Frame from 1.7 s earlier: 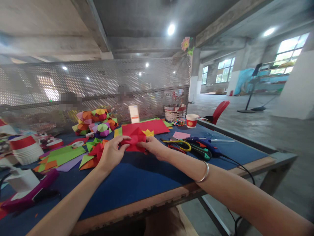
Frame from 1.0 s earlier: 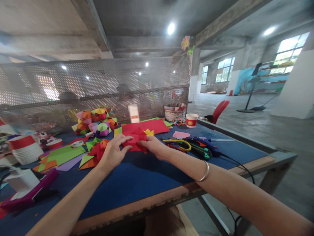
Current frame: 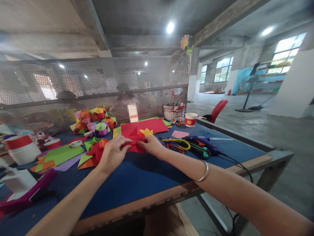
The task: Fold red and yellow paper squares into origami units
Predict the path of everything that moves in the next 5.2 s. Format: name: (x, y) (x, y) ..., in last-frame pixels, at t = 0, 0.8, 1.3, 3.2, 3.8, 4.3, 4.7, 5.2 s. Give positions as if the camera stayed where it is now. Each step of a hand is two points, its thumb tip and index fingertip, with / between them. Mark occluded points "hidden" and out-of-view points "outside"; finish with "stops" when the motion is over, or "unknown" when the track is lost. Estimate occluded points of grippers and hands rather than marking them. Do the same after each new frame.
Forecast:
red origami paper unit: (136, 140) (134, 142) (134, 149) (131, 141) (132, 143) (127, 145) stops
left hand: (130, 144)/(133, 144) (128, 142)/(128, 145) (131, 145)/(130, 146) (136, 146)/(130, 147) (135, 148)/(133, 145) (132, 146)/(129, 147) (135, 150)/(133, 148) (137, 150)/(132, 150)
right hand: (137, 142)/(139, 147) (136, 147)/(138, 149) (136, 152)/(137, 155) (130, 147)/(135, 150) (135, 144)/(136, 144) (131, 139)/(131, 141) (133, 141)/(135, 146) (133, 142)/(135, 147)

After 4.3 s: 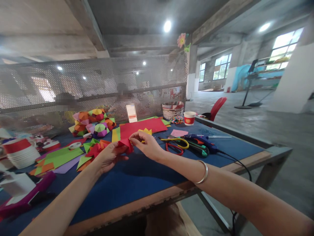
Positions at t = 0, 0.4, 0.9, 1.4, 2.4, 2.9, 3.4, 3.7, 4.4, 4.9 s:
red origami paper unit: (126, 146) (127, 147) (127, 147) (127, 150) (125, 142) (127, 142) (132, 137) stops
left hand: (131, 147)/(128, 148) (134, 151)/(132, 149) (135, 150)/(131, 151) (136, 151)/(132, 151) (130, 144)/(128, 144) (136, 147)/(130, 147) (136, 149)/(132, 145) (134, 147)/(131, 148) (132, 146)/(131, 147) (129, 145)/(131, 148)
right hand: (130, 139)/(130, 141) (131, 142)/(133, 147) (132, 143)/(134, 147) (132, 143)/(134, 147) (131, 147)/(134, 148) (131, 147)/(135, 147) (131, 141)/(137, 148) (131, 141)/(135, 148) (134, 142)/(137, 148) (135, 142)/(138, 147)

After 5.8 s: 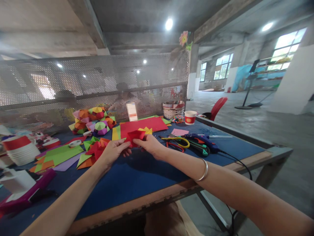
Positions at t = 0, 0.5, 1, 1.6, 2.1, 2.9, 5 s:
red origami paper unit: (135, 137) (134, 142) (137, 141) (137, 140) (137, 140) (127, 145) (127, 147)
right hand: (132, 141)/(134, 145) (129, 144)/(131, 144) (135, 144)/(133, 143) (136, 140)/(137, 142) (134, 142)/(136, 143) (129, 151)/(131, 142) (132, 147)/(132, 147)

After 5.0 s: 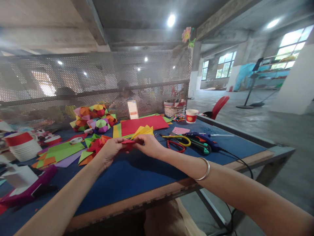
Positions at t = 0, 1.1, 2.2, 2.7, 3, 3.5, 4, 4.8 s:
red origami paper unit: (128, 144) (131, 141) (131, 142) (133, 140) (133, 140) (130, 143) (128, 142) (127, 141)
left hand: (134, 146)/(132, 143) (137, 146)/(132, 148) (135, 146)/(131, 150) (133, 143)/(127, 150) (133, 144)/(127, 150) (133, 143)/(130, 144) (134, 143)/(130, 143) (129, 142)/(129, 140)
right hand: (133, 145)/(133, 144) (133, 143)/(134, 146) (133, 143)/(134, 145) (136, 141)/(137, 145) (136, 140)/(139, 144) (132, 146)/(134, 148) (133, 146)/(133, 148) (132, 145)/(137, 150)

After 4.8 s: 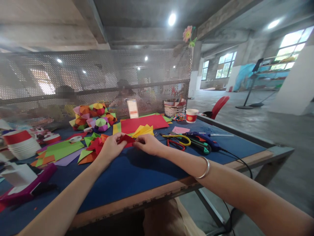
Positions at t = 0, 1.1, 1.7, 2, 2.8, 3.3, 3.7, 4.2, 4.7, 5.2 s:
red origami paper unit: (127, 140) (114, 149) (106, 138) stops
yellow paper square: hidden (142, 132) (142, 132) (146, 131) (136, 138) (133, 147) (132, 146) (127, 141) (130, 140) (133, 142)
left hand: (129, 141)/(129, 139) (110, 145)/(114, 146) (127, 137)/(131, 135) (141, 136)/(141, 132) (132, 141)/(125, 130) (134, 145)/(135, 140) (130, 146)/(131, 143) (126, 142)/(129, 138) (133, 140)/(133, 140) (135, 141)/(136, 144)
right hand: (133, 144)/(137, 150) (137, 141)/(135, 141) (150, 124)/(148, 124) (151, 125)/(148, 124) (140, 136)/(141, 127) (136, 139)/(133, 128) (137, 139)/(132, 127) (137, 145)/(128, 144) (131, 140)/(136, 134) (128, 140)/(135, 142)

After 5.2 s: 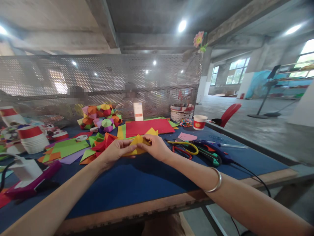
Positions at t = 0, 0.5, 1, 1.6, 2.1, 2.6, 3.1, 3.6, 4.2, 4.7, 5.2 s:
yellow paper square: (137, 146) (137, 146) (138, 147) (139, 150) (143, 143) (143, 142) (138, 150) (139, 150) (132, 137) (136, 139) (133, 137)
left hand: (140, 146)/(140, 148) (140, 146)/(140, 148) (140, 147)/(140, 150) (142, 148)/(140, 154) (143, 149)/(136, 155) (143, 150)/(131, 156) (140, 146)/(134, 156) (149, 157)/(141, 159) (138, 145)/(134, 147) (140, 148)/(134, 151) (137, 146)/(132, 149)
right hand: (132, 143)/(139, 146) (134, 141)/(142, 147) (133, 142)/(145, 148) (138, 139)/(137, 144) (146, 134)/(145, 136) (145, 132)/(145, 134) (141, 138)/(141, 141) (139, 141)/(139, 142) (134, 144)/(141, 134) (129, 145)/(139, 149) (134, 140)/(142, 145)

